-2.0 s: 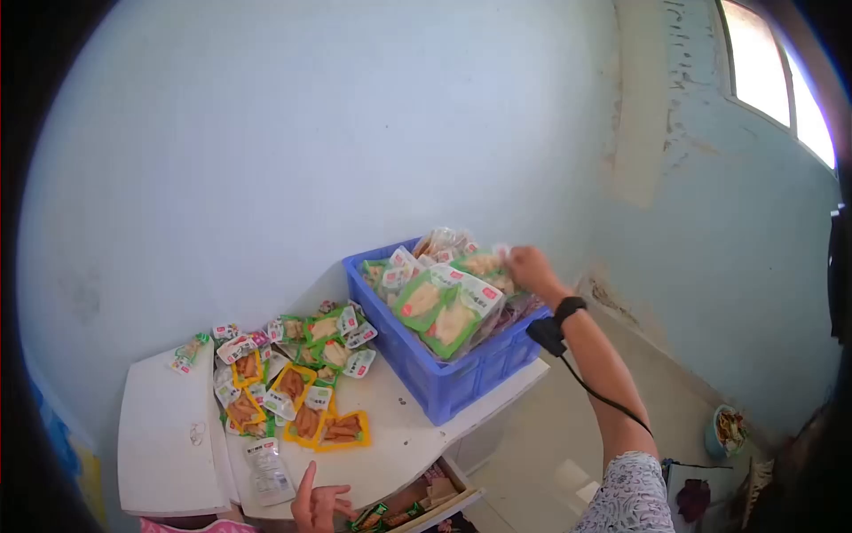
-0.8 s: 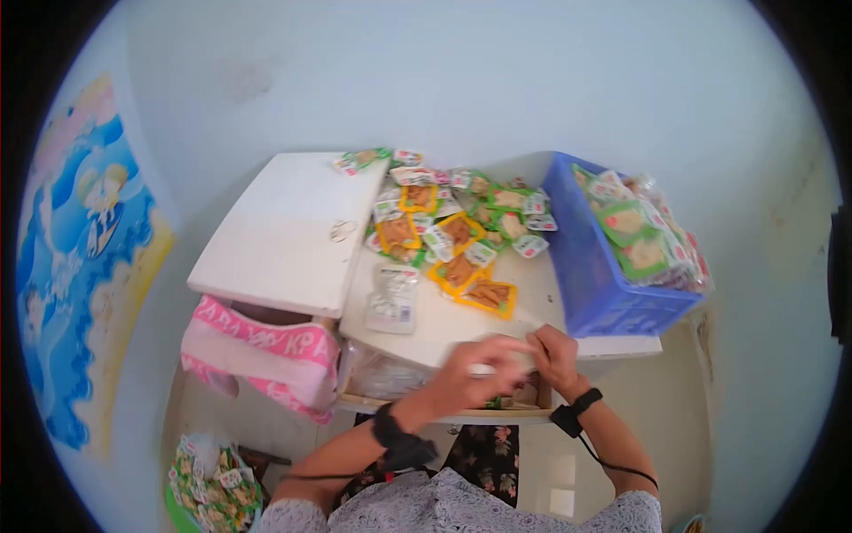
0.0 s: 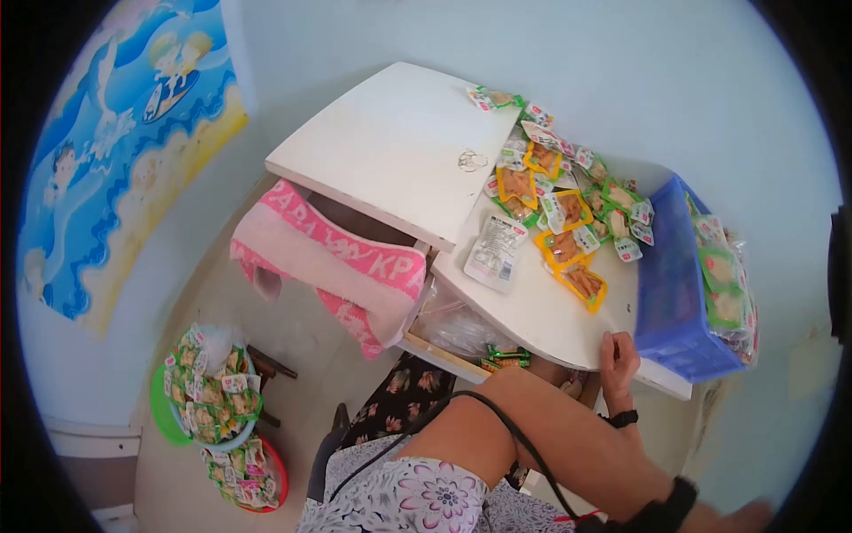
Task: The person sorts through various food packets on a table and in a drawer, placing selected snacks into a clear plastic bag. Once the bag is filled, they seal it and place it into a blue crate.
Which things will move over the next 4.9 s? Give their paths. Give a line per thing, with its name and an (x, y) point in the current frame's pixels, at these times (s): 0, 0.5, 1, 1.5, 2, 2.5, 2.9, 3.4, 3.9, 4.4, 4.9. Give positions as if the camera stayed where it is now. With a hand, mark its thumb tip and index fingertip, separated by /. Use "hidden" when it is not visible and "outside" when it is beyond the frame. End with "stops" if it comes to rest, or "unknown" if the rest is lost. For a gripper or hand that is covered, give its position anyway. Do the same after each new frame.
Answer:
right hand: (609, 338)/(612, 350) (607, 334)/(608, 345) (611, 333)/(613, 344) (613, 331)/(614, 342) (613, 332)/(614, 342) (615, 332)/(616, 342) (617, 333)/(617, 343) (575, 489)/(568, 498) (448, 427)/(455, 417) (580, 520)/(575, 527) (675, 357)/(659, 360)

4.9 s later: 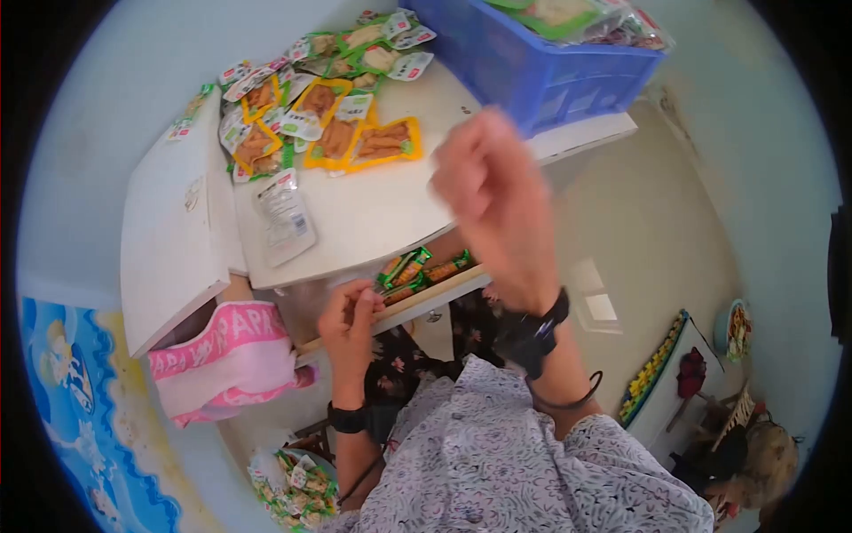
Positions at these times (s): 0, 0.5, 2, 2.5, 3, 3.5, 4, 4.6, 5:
clear plastic zip bag: (337, 298) (337, 298) (337, 298) (337, 298) (361, 294) (368, 318) (418, 284) (374, 304) (372, 295)
left hand: (370, 293)/(372, 284) (370, 297)/(372, 288) (377, 299)/(369, 287) (323, 311)/(324, 303) (372, 284)/(357, 288) (331, 330)/(335, 328) (377, 338)/(290, 277) (270, 320)/(290, 313) (268, 316)/(290, 303)
right hand: (491, 131)/(470, 159) (789, 239)/(779, 220) (338, 301)/(332, 316) (459, 233)/(453, 245) (453, 238)/(448, 247) (447, 263)/(444, 248) (434, 250)/(423, 235) (502, 205)/(481, 208) (451, 256)/(450, 245)

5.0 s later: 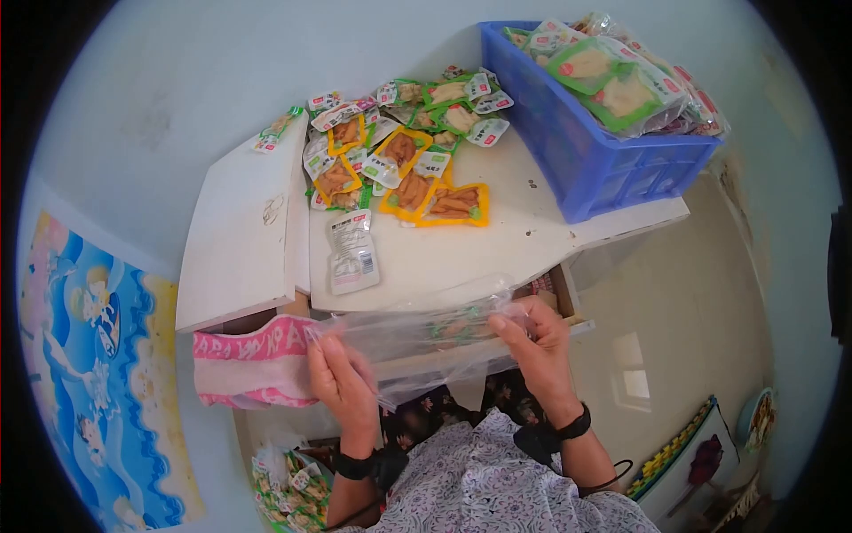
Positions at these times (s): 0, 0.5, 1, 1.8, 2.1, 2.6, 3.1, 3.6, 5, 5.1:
clear plastic zip bag: (419, 340) (434, 366) (449, 352) (343, 317) (218, 347) (248, 353) (276, 333) (241, 313) (378, 262) (384, 263)
white and silver snack packet: (353, 251) (353, 251) (353, 251) (353, 251) (353, 251) (348, 231) (437, 241) (528, 196) stops
yellow chicken snack packet: (415, 188) (415, 188) (415, 188) (415, 188) (415, 188) (415, 188) (415, 188) (415, 188) (516, 255) (526, 275)
left hand: (326, 338)/(347, 332) (336, 341)/(354, 326) (381, 362)/(356, 320) (261, 349)/(261, 335) (172, 418)/(161, 413) (210, 408)/(192, 401) (242, 383)/(215, 373) (261, 359)/(220, 351) (431, 276)/(435, 283) (437, 277)/(440, 285)
right hand: (495, 323)/(496, 314) (499, 328)/(495, 330) (533, 299)/(526, 294) (510, 303)/(507, 300) (431, 301)/(427, 285) (342, 298)/(327, 277) (445, 314)/(422, 291) (495, 249)/(484, 224) (568, 265)/(571, 245) (573, 281)/(576, 263)

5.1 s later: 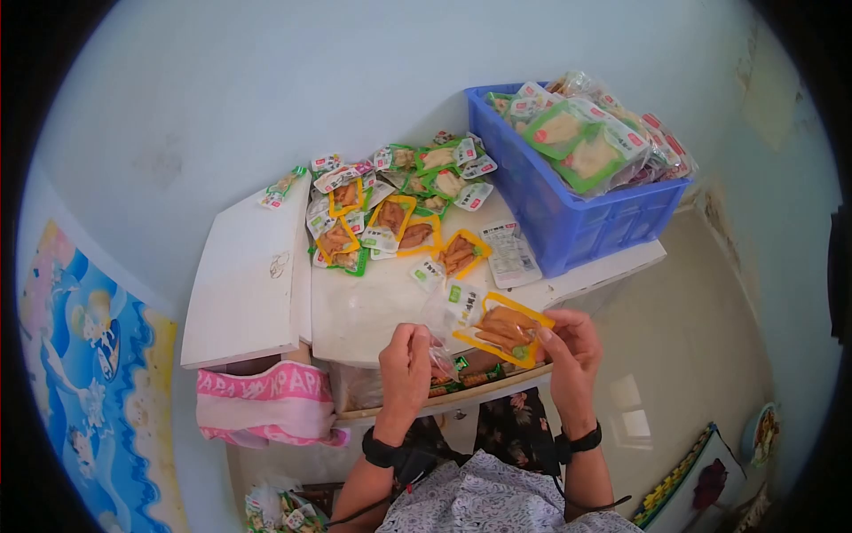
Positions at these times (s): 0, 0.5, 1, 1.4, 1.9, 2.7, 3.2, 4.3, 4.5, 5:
clear plastic zip bag: (379, 317) (395, 311) (403, 313) (392, 314) (387, 312) (406, 310) (444, 325) (401, 323) (380, 322) (364, 321)
yellow chicken snack packet: (501, 326) (532, 333) (529, 338) (491, 323) (465, 327) (542, 336) (488, 336) (389, 340) (371, 339) (341, 335)
left hand: (426, 330)/(429, 337) (452, 326)/(446, 324) (464, 331)/(449, 320) (447, 316)/(449, 316) (450, 338)/(446, 323) (448, 330)/(445, 330) (485, 344)/(482, 339) (443, 350)/(440, 342) (438, 343)/(434, 338) (399, 338)/(398, 335)
right hand: (545, 329)/(547, 314) (565, 343)/(570, 328) (566, 344)/(570, 330) (523, 350)/(527, 347) (477, 370)/(486, 359) (571, 338)/(574, 337) (512, 346)/(516, 344) (447, 350)/(447, 335) (433, 353)/(433, 340) (462, 283)/(456, 271)

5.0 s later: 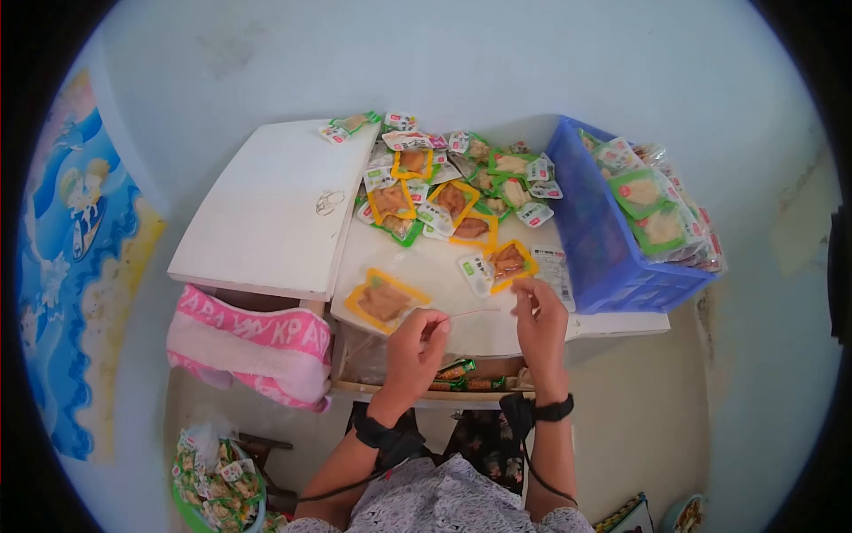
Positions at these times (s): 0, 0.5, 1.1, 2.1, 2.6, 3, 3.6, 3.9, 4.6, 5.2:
clear plastic zip bag: (413, 296) (394, 279) (427, 303) (490, 316) (553, 354) (543, 345) (511, 324) (498, 318) (536, 309) (546, 321)
yellow chicken snack packet: (383, 302) (360, 287) (403, 305) (480, 321) (564, 360) (551, 369) (509, 340) (498, 334) (554, 322) (567, 340)
yellow chicken snack packet: (501, 265) (496, 262) (518, 328) (556, 371) (535, 366) (511, 327) (490, 297) (484, 291) (533, 284) (562, 299)
yellow chicken wing packet: (449, 205) (449, 205) (449, 205) (449, 205) (449, 205) (449, 205) (449, 205) (449, 205) (454, 201) (442, 223)
left hand: (445, 325)/(443, 322) (438, 324)/(437, 320) (439, 326)/(437, 322) (456, 340)/(450, 336) (506, 375)/(509, 367) (537, 388)/(542, 375) (434, 331)/(419, 269) (429, 326)/(428, 267) (456, 223)/(442, 192) (438, 216)/(426, 203)
right hand: (519, 293)/(519, 280) (474, 283)/(488, 249) (528, 368)/(528, 363) (564, 392)/(560, 384) (529, 379)/(522, 369) (502, 346)/(514, 315) (503, 329)/(526, 303) (495, 316)/(513, 291) (527, 316)/(531, 310) (532, 317)/(536, 311)

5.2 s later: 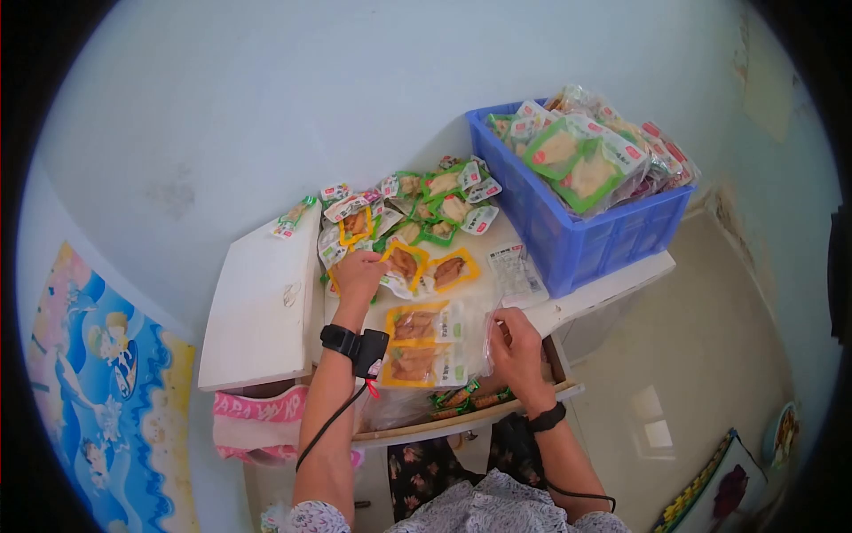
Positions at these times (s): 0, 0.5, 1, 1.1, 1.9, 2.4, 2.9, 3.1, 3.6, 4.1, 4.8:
clear plastic zip bag: (442, 342) (453, 372) (453, 372) (453, 372) (435, 364) (425, 356) (431, 353) (437, 343) (468, 352) (479, 352) (477, 358)
yellow chicken snack packet: (423, 365) (409, 418) (409, 418) (409, 418) (400, 396) (383, 385) (389, 376) (390, 372) (442, 375) stops
yellow chicken snack packet: (423, 324) (433, 375) (433, 375) (433, 375) (406, 373) hidden hidden hidden hidden hidden hidden
yellow chicken wing packet: (402, 266) (405, 299) (563, 323) (567, 343) (492, 355) (427, 338) (426, 336) (426, 330) (437, 330) (448, 332) (458, 337)
yellow chicken wing packet: (446, 273) (446, 273) (446, 273) (446, 273) (446, 273) (446, 273) (446, 273) (446, 273) (449, 273) (462, 258) (509, 438)
left hand: (388, 264)/(376, 256) (376, 320)/(368, 316) (476, 359)/(453, 342) (484, 357)/(459, 337) (494, 370)/(494, 360) (490, 386)/(488, 378) (484, 383)/(478, 378) (473, 371)/(462, 359) (419, 284)/(399, 259) (413, 291)/(389, 269) (502, 442)/(492, 408)
right hand: (491, 326)/(493, 318) (509, 348)/(507, 334) (580, 349)/(580, 342) (588, 352)/(588, 346) (520, 350)/(512, 347) (462, 336)/(474, 315) (472, 361)/(478, 329) (472, 358)/(474, 337) (495, 352)/(495, 341) (541, 362)/(535, 358) (532, 454)/(526, 436)

